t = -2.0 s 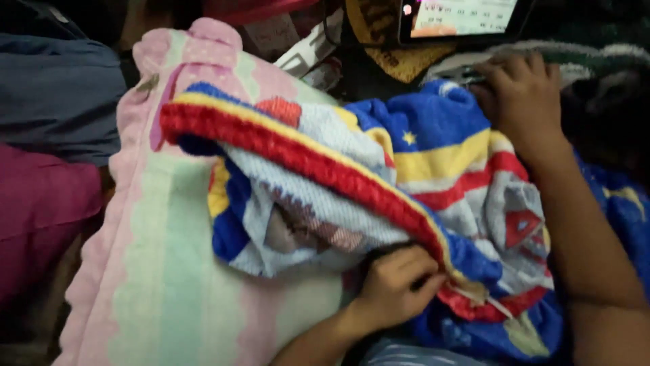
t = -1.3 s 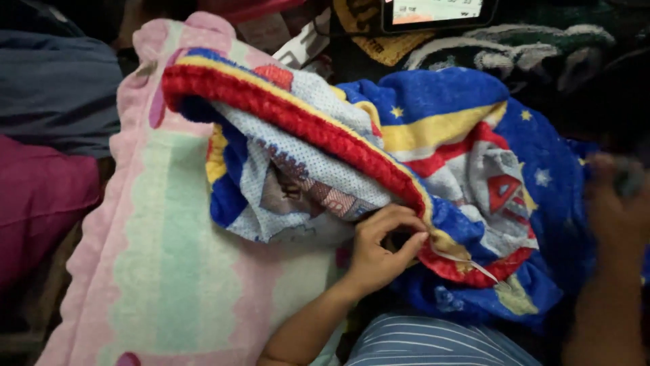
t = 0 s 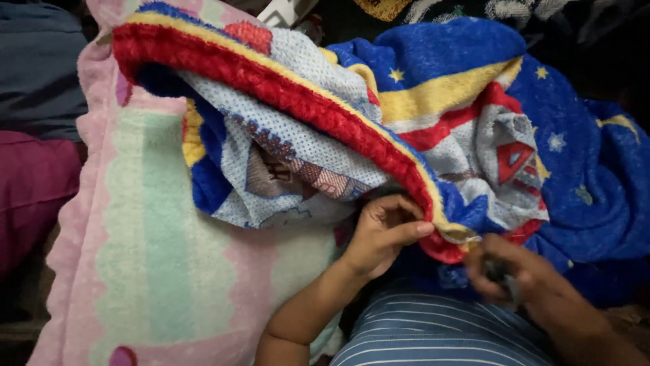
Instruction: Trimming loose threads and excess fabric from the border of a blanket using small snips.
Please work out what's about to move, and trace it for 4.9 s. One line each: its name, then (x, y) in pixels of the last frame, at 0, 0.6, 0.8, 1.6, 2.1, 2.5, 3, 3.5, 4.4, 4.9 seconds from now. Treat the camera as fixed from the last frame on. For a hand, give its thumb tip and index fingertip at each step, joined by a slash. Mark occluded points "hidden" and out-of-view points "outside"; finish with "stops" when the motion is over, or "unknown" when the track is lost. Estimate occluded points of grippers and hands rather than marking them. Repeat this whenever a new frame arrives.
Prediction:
light blue thread snips: (498, 270) (461, 254) (457, 251) (453, 236) (453, 234) (455, 239) (455, 235) (501, 256) (490, 211) (459, 246)
left hand: (426, 232)/(421, 221) (421, 232)/(415, 222) (424, 232)/(418, 222) (430, 235)/(426, 223) (431, 237)/(428, 226) (428, 236)/(427, 227) (431, 237)/(427, 228) (429, 246)/(428, 235) (431, 238)/(430, 236) (428, 232)/(424, 232)
right hand: (527, 267)/(480, 276) (473, 258)/(442, 254) (468, 253)/(440, 253) (459, 247)/(443, 248) (461, 247)/(448, 245) (465, 250)/(444, 249) (463, 246)/(448, 251) (458, 266)/(471, 244) (474, 235)/(466, 218) (469, 250)/(445, 254)

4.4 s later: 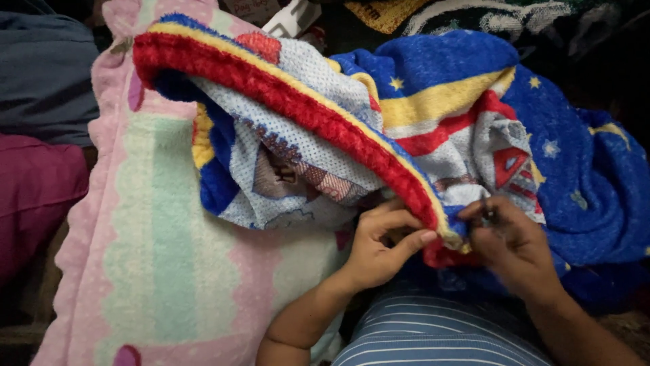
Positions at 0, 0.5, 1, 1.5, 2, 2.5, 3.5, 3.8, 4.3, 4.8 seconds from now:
blue, red and yellow fleece blanket: (394, 155) (394, 156) (393, 156) (394, 157) (396, 157) (395, 159) (397, 192) stops
light blue thread snips: (487, 216) (457, 250) (454, 247) (455, 248) (466, 267) (455, 246) (511, 236) (491, 192) (473, 205) (473, 187)
left hand: (430, 240)/(429, 238) (427, 235)/(423, 234) (428, 237)/(424, 235) (431, 242)/(426, 241) (429, 241)/(428, 239) (432, 244)/(430, 242) (367, 299)/(358, 265) (374, 294)/(381, 272) (371, 303)/(380, 277) (346, 357)/(382, 302)
right hand: (472, 239)/(464, 223) (467, 253)/(444, 257) (468, 252)/(452, 261) (462, 252)/(464, 270) (475, 265)/(454, 277) (468, 253)/(459, 265) (518, 221)/(488, 205) (477, 200)/(489, 166) (459, 212)/(485, 185) (475, 354)/(467, 287)

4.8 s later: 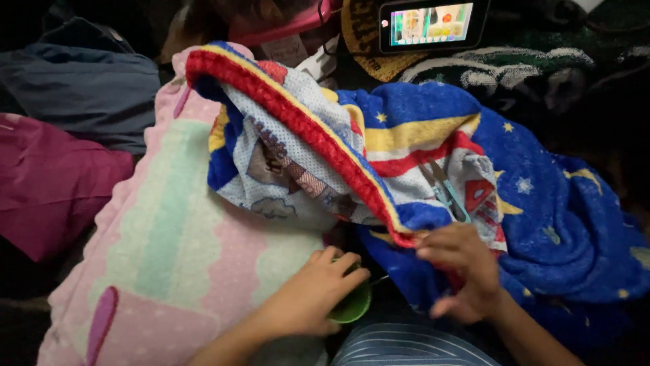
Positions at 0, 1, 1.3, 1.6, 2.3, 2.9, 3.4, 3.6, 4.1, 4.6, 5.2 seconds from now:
green plastic mug: (349, 297) (383, 283) (403, 218) (402, 209) (405, 207) (406, 209) (413, 211) (414, 211) (409, 210) (401, 209) (418, 308)
long metal spoon: (380, 280) (476, 286) (470, 273) (480, 259) (448, 261) (445, 260) (424, 270) (420, 265) (448, 267) (475, 227) (494, 270)
left hand: (336, 324)/(369, 275) (367, 327)/(415, 260) (404, 259)/(419, 187) (417, 248)/(417, 188) (414, 250)/(407, 179) (417, 249)/(407, 180) (416, 252)/(408, 181) (415, 252)/(410, 182) (416, 250)/(408, 180) (414, 248)/(397, 177) (413, 279)/(438, 287)
right hand: (436, 302)/(432, 250) (440, 307)/(424, 272) (465, 275)/(458, 268) (493, 279)/(497, 266) (456, 289)/(453, 281) (444, 280)/(449, 270) (420, 300)/(424, 284) (421, 286)/(424, 278) (434, 275)/(436, 267) (519, 221)/(507, 228) (547, 216)/(531, 245)

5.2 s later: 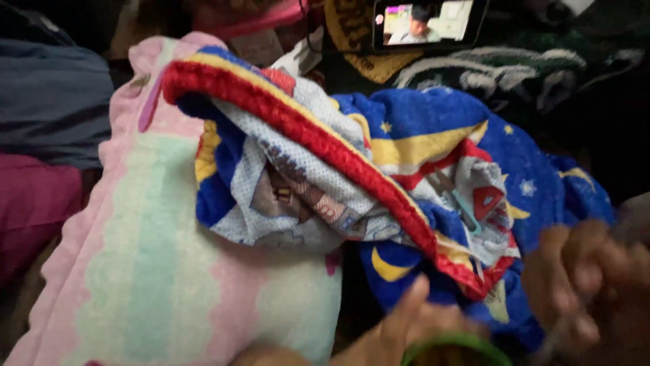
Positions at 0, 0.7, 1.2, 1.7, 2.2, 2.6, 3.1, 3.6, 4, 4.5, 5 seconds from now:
blue, red and yellow fleece blanket: (388, 193) (388, 193) (388, 193) (388, 193) (388, 193) (388, 193) (388, 193) (380, 178) (383, 176) (386, 175) (390, 183)
light blue thread snips: (459, 204) (459, 204) (459, 204) (459, 204) (459, 204) (459, 204) (459, 204) (459, 204) (443, 182) (486, 208) (485, 224)
green plastic mug: (455, 352) (465, 327) (452, 315) (613, 155) outside outside (513, 28) stops
long metal spoon: (569, 320) (546, 296) (487, 247) (519, 49) outside outside outside hidden hidden hidden hidden
left hand: (429, 301)/(462, 313) (457, 323)/(407, 234) (427, 266)/(390, 207) (433, 342)/(388, 202) (395, 263)/(386, 226) (408, 264)/(407, 248) (387, 241)/(393, 230) (395, 235)/(399, 221) (424, 244)/(438, 215) (415, 232)/(412, 228) (412, 250)/(416, 238)
right hand: (612, 244)/(594, 279) (574, 271)/(541, 288) (475, 331)/(459, 246) (539, 210)/(527, 102) (554, 41)/outside (548, 18)/outside (549, 56)/outside (552, 187)/(573, 175) (467, 213)/(468, 186) (492, 223)/(491, 212) (457, 247)/(462, 224)

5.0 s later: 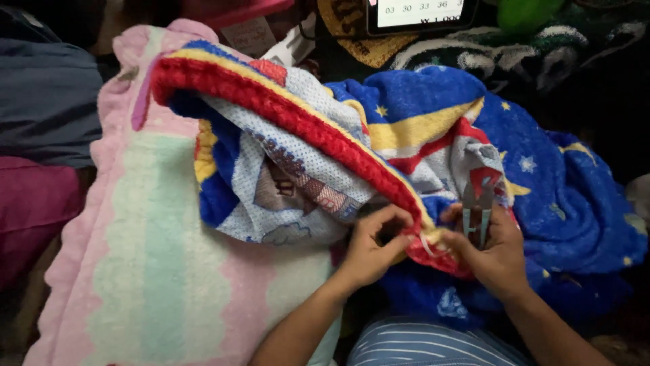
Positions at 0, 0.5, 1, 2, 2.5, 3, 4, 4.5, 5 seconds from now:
light blue thread snips: (476, 211) (467, 241) (468, 228) (439, 268) (438, 262) (433, 256) (429, 250) (468, 256) (461, 261)
left hand: (408, 239)/(411, 228) (423, 249)/(415, 239) (413, 262)/(406, 258) (400, 241)/(401, 238) (403, 243)/(406, 238) (402, 242)/(405, 238) (403, 243)/(406, 238) (415, 263)/(416, 258) (428, 260)/(412, 248)
right hand: (451, 235)/(455, 212) (436, 247)/(465, 223) (444, 257)/(451, 223) (447, 254)/(423, 277) (442, 255)/(430, 277) (439, 257)/(429, 275) (437, 253)/(430, 273) (438, 261)/(450, 238) (431, 261)/(435, 245)

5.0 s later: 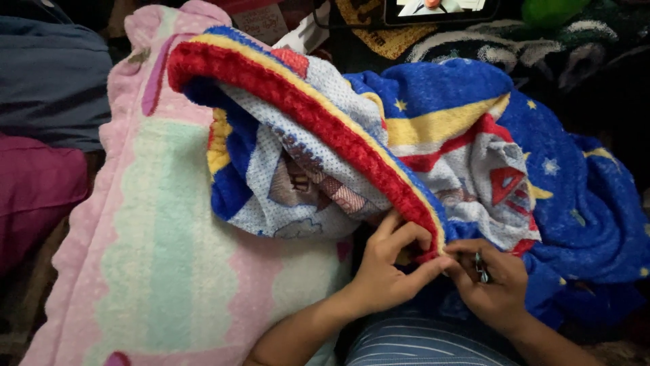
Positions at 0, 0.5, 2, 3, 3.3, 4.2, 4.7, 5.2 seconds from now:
light blue thread snips: (479, 266) (488, 250) (447, 259) (451, 267) (449, 264) (444, 257) stops
left hand: (445, 265)/(429, 251) (428, 258)/(424, 253) (422, 242)/(417, 237) (417, 241)/(415, 235) (416, 242)/(415, 236) (416, 243)/(413, 239) stops
right hand: (444, 263)/(450, 247) (449, 259)/(453, 249) (454, 259)/(436, 272) (459, 260)/(437, 274) (458, 258)/(438, 273) (454, 257)/(438, 272) (452, 256)/(441, 273) (457, 258)/(443, 271)

